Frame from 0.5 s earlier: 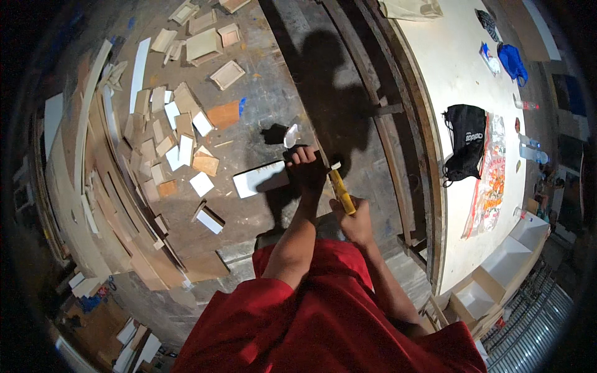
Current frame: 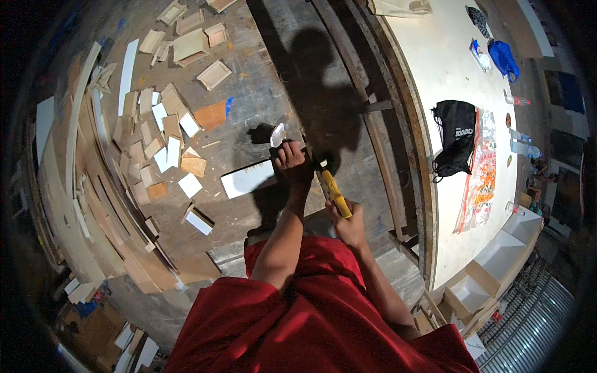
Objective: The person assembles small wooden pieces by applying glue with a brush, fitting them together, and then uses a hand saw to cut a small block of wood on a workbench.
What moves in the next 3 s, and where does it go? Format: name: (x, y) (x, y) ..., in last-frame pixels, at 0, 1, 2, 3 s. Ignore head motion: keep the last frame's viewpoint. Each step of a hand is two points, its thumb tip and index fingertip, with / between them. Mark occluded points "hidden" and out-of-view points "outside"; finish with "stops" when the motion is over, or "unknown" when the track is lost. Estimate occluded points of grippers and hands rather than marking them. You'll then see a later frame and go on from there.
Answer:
hand saw with yellow handle: (324, 173) (336, 188) (380, 182) (200, 142)
small wooden block: (307, 157) (308, 173) (281, 177) (167, 234)
left hand: (301, 148)/(297, 146) (297, 152)/(294, 148) (285, 180)/(285, 177) (170, 239)/(179, 227)
right hand: (329, 204)/(330, 207) (348, 217)/(346, 219) (434, 221)/(426, 230) (224, 179)/(232, 179)

